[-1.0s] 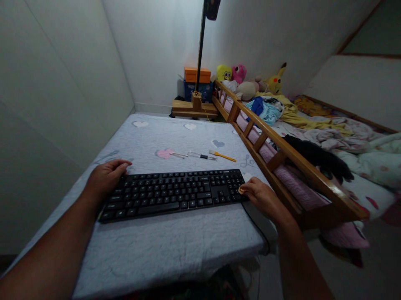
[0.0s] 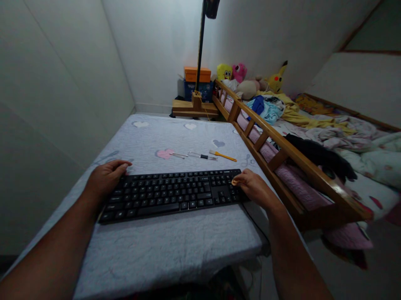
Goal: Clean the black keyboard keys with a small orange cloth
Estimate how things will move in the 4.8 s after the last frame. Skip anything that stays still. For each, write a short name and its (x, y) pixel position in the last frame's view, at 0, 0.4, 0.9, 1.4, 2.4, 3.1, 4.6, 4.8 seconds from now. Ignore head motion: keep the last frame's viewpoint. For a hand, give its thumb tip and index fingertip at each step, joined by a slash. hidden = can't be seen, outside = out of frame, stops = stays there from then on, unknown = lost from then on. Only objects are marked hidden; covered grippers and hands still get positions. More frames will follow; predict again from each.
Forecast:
small orange cloth: (234, 182) (241, 203) (226, 173) (234, 199) (226, 174) (226, 174) (247, 179) (244, 173)
right hand: (237, 183)/(231, 183) (244, 203)/(238, 206) (228, 173)/(225, 174) (237, 200)/(232, 204) (229, 173)/(225, 177) (231, 173)/(226, 176) (250, 180)/(244, 180) (245, 172)/(242, 174)

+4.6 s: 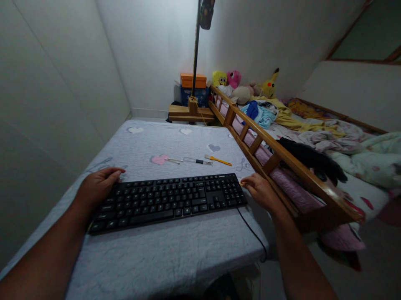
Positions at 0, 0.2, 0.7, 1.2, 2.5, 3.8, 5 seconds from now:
small orange cloth: (242, 183) (239, 178) (238, 177) (243, 189) (248, 205) (230, 211) (221, 179)
right hand: (245, 184)/(239, 185) (240, 176)/(237, 178) (239, 176)/(239, 180) (244, 187)/(245, 192) (248, 205)/(246, 210) (235, 213)/(228, 213) (224, 179)/(219, 181)

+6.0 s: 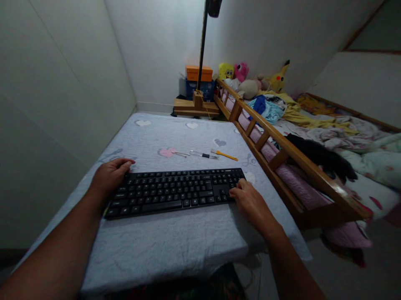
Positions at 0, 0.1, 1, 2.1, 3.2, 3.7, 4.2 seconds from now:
small orange cloth: (232, 195) (233, 198) (220, 186) (212, 180) (209, 171) (199, 172) (197, 173)
right hand: (234, 195)/(230, 198) (234, 197)/(230, 200) (224, 186)/(218, 189) (215, 181)/(211, 184) (210, 169)/(209, 174) (200, 171)/(197, 174) (200, 172)/(195, 176)

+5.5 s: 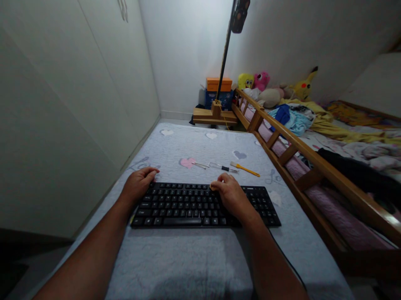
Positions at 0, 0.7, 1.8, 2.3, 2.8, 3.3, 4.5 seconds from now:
small orange cloth: (214, 187) (248, 187) (237, 189) (246, 186) (219, 187) (246, 188) (205, 186)
right hand: (217, 187)/(211, 190) (255, 189)/(246, 188) (242, 188)/(235, 192) (251, 187)/(243, 188) (225, 187)/(217, 190) (252, 189)/(243, 190) (209, 185)/(203, 186)

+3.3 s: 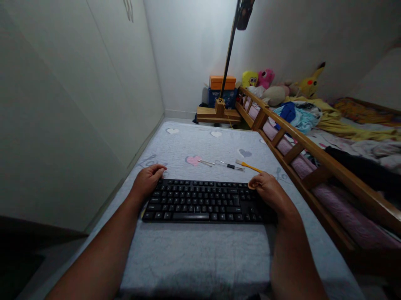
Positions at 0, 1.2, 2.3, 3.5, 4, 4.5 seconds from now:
small orange cloth: (252, 186) (211, 183) (177, 181) (164, 182) (192, 182) (217, 182)
right hand: (258, 186)/(249, 187) (216, 182)/(209, 183) (178, 179)/(175, 183) (163, 182)/(164, 184) (192, 182)/(191, 185) (219, 183)/(215, 184)

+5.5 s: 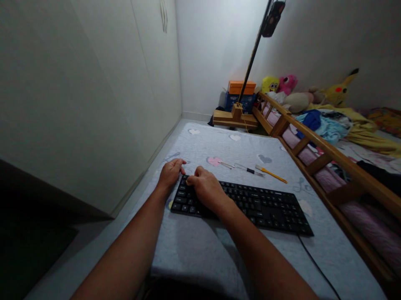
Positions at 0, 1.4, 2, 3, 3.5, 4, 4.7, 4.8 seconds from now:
small orange cloth: (189, 182) (243, 193) (255, 194) (219, 184) (196, 180) (182, 181) (219, 192) (224, 189)
right hand: (190, 182)/(189, 184) (245, 193)/(242, 198) (258, 194)/(252, 197) (220, 182)/(219, 186) (200, 179)/(198, 182) (182, 181)/(182, 183) (222, 192)/(217, 195) (227, 191)/(220, 191)

